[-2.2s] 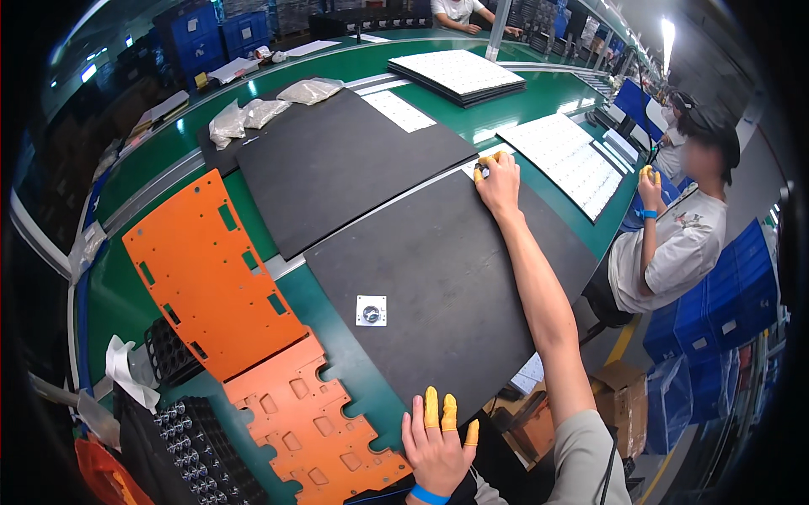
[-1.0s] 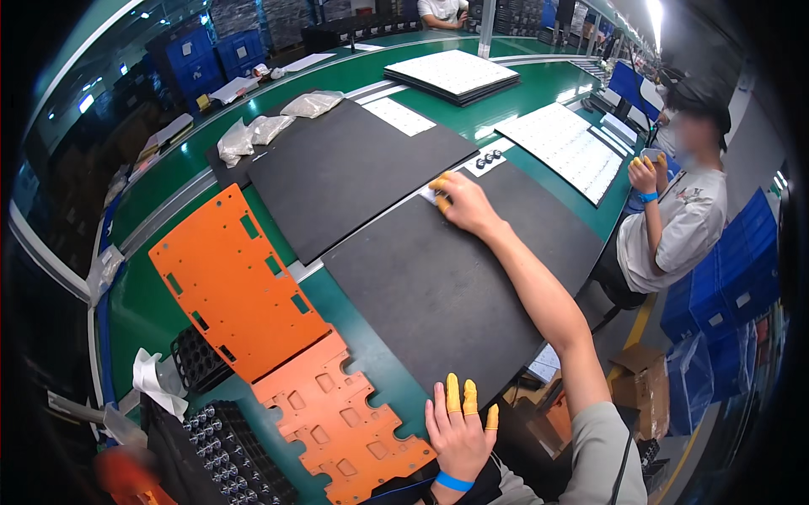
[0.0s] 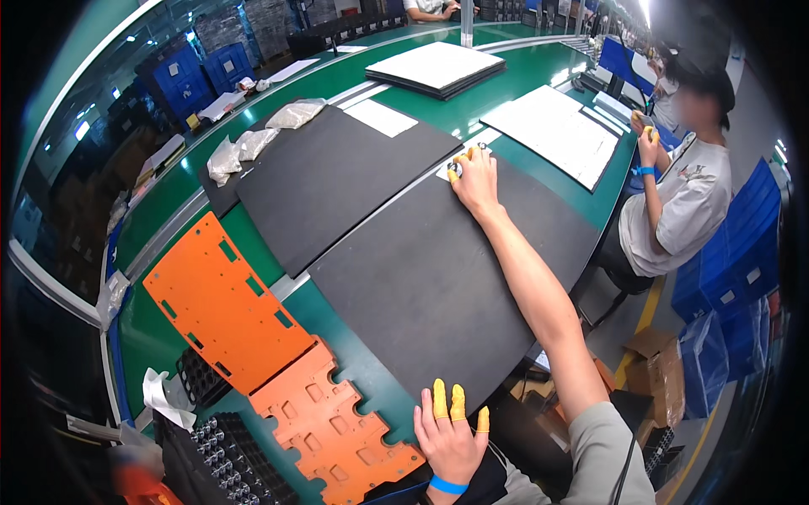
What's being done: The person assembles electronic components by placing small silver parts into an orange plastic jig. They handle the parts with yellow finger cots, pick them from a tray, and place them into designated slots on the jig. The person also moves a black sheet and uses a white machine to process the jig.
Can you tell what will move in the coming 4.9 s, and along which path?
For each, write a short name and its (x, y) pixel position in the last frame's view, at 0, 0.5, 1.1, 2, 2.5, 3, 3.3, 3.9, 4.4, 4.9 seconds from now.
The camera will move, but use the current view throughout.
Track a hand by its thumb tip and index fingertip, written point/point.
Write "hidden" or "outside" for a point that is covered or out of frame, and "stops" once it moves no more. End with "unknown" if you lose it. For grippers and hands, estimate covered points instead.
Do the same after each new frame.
stack of white square plates: (387, 121) (387, 121) (387, 121) (397, 122) (376, 156) (398, 286) (415, 328) (423, 308) (427, 322) (438, 315)
left hand: (482, 411)/(456, 392) (483, 411)/(456, 392) (493, 413)/(462, 386) (513, 420)/(487, 399) (499, 412)/(473, 387) (486, 399)/(463, 374) (483, 397)/(463, 371) (453, 414)/(432, 387) (378, 315)/(371, 297) (345, 306)/(361, 290)
right hand: (452, 170)/(458, 161) (453, 169)/(460, 159) (423, 153)/(427, 144) (375, 128)/(385, 113) (358, 172)/(365, 150) (411, 322)/(390, 284) (416, 346)/(399, 306) (415, 324)/(406, 308) (399, 291)/(391, 278) (377, 338)/(354, 319)

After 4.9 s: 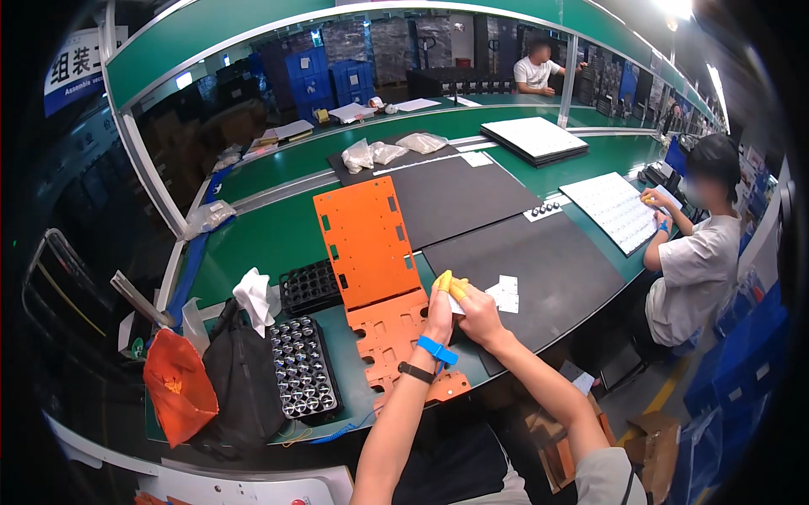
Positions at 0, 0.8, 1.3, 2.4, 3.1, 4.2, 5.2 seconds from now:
stack of white square plates: (503, 295) (453, 302) (454, 301) (454, 304) (453, 302) (451, 307) (461, 310)
left hand: (441, 275)/(452, 271) (442, 280)/(464, 282) (444, 280)/(465, 282) (444, 280)/(466, 282) (442, 280)/(464, 282) (443, 286)/(467, 289) (453, 288)/(470, 291)
right hand: (455, 304)/(447, 282) (468, 295)/(486, 268) (473, 324)/(486, 295) (484, 317)/(488, 306) (475, 313)/(477, 295) (476, 301)/(478, 283) (514, 325)/(518, 313)

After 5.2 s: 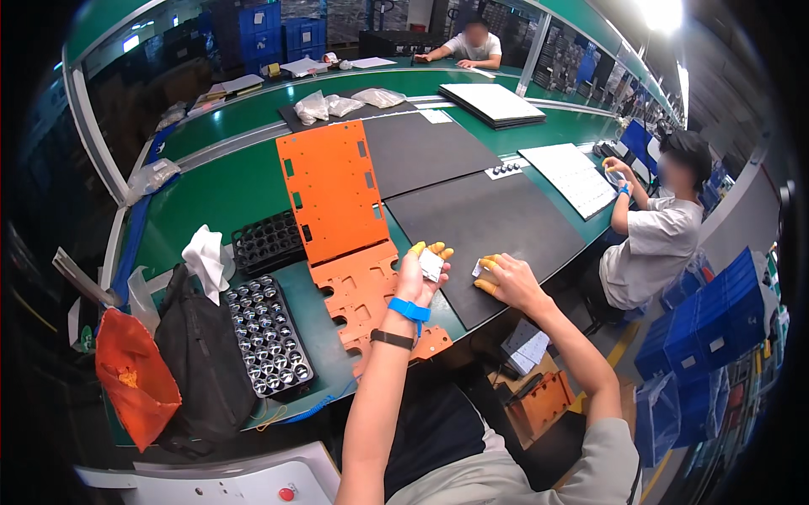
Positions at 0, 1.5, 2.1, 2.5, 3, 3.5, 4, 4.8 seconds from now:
stack of white square plates: (431, 264) (428, 262) (432, 264) (433, 265) (433, 264) (430, 264) (428, 263) (418, 252)
left hand: (422, 241)/(439, 244) (421, 244)/(439, 245) (423, 242)/(439, 242) (422, 246)/(436, 245) (424, 246)/(439, 244) (417, 243)/(435, 242) (416, 243)/(433, 242) (416, 239)/(431, 230)
right hand: (484, 280)/(488, 268) (590, 445)/(527, 409) (541, 396)/(562, 423) (552, 413)/(566, 420) (666, 387)/(645, 421) (448, 245)/(431, 222) (433, 255)/(426, 243) (403, 240)/(391, 230)

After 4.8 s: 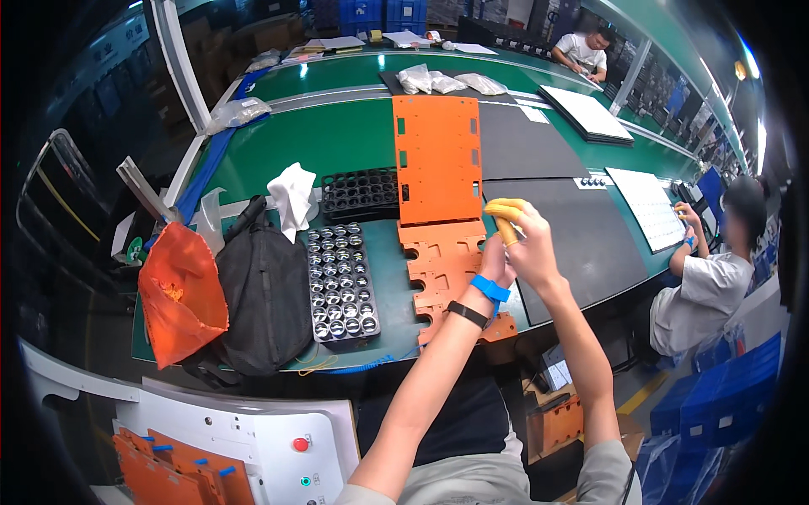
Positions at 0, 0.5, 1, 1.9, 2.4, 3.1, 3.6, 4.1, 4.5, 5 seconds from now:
stack of white square plates: (509, 240) (524, 249) (512, 245) (507, 251) (510, 253) (507, 235) (502, 237) (510, 242) hidden hidden
white square plate: hidden hidden hidden (519, 236) (523, 240) (527, 232) (526, 235) (531, 238) (523, 237) (482, 246)
small black and silver lens cup: hidden (371, 237) (425, 235) (519, 233) (523, 233) (524, 235) (525, 236) hidden hidden hidden
left hand: (507, 228)/(523, 223) (512, 227)/(527, 228) (501, 224)/(518, 226) (507, 216)/(523, 226) (513, 222)/(523, 226) (527, 231)/(523, 221) (522, 226)/(522, 224) (525, 238)/(528, 225) (503, 222)/(505, 206) (532, 239)/(541, 221)
right hand: (504, 223)/(496, 210) (366, 247)/(380, 236) (375, 240)/(389, 226) (523, 243)/(525, 230) (526, 244)/(530, 231) (524, 256)/(529, 240) (524, 247)/(526, 235) (533, 245)/(526, 243) (523, 238)/(517, 245) (494, 254)/(496, 260)

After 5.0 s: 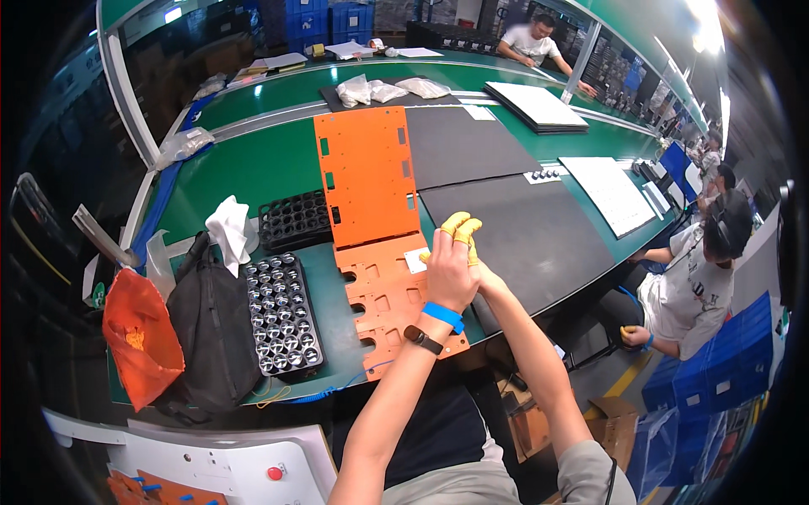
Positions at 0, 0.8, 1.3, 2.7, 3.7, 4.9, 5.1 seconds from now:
stack of white square plates: hidden (398, 321) (369, 396) (345, 409) (380, 378) (363, 389) (353, 398)
white square plate: hidden hidden (369, 381) (359, 383) (401, 349) (430, 288) (431, 288)
small black and silver lens cup: hidden hidden (300, 256) (373, 385) (411, 344) hidden hidden
left hand: (469, 246)/(476, 225) (417, 332)/(405, 294) (353, 382)/(370, 357) (389, 404)/(342, 357) (400, 364)/(381, 338) (370, 388)/(363, 356) (367, 414)/(344, 369)
right hand: (435, 264)/(438, 270) (416, 236)/(436, 240) (296, 263)/(299, 245) (390, 395)/(370, 375) (418, 348)/(414, 326) (439, 282)/(462, 288) (413, 282)/(438, 286)

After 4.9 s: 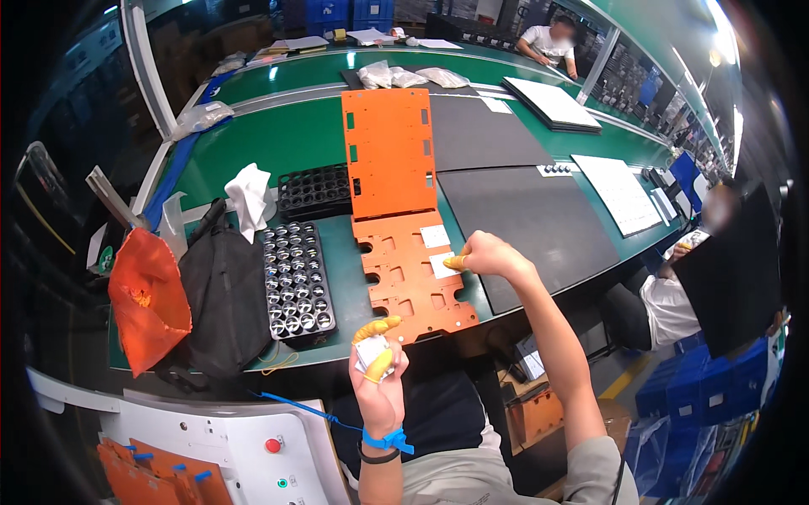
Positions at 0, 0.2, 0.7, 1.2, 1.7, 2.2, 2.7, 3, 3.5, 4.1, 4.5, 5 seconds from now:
stack of white square plates: (374, 356) (364, 366) (342, 379) (339, 380) (357, 381) (367, 380) (378, 382) (380, 381) (386, 363) (371, 359) (369, 359) (341, 381)
white square plate: hidden hidden (335, 366) (335, 370) (374, 370) (397, 361) (410, 349) (413, 348) (411, 335) (453, 298) stops
small black and silver lens cup: (324, 319) (324, 319) (324, 319) (320, 317) (390, 368) (407, 365) (420, 351) (422, 350) (421, 339) hidden hidden hidden
left hand: (381, 355)/(377, 324) (377, 382)/(356, 335) (328, 369)/(333, 341) (317, 373)/(340, 344) (353, 379)/(355, 341) (417, 382)/(380, 339) (426, 370)/(392, 333) (430, 368)/(395, 331) (419, 347)/(389, 320) (381, 339)/(380, 324) (363, 340)/(379, 346) (329, 372)/(337, 349)
right hand: (452, 261)/(474, 268) (428, 257)/(452, 264) (315, 317)/(332, 303) (317, 323)/(330, 307) (400, 376)/(384, 357) (417, 376)/(405, 351) (429, 362)/(417, 340) (430, 362)/(418, 339) (415, 354)/(424, 324) (458, 296)/(469, 306) (460, 294)/(486, 299) (358, 298)/(378, 292)

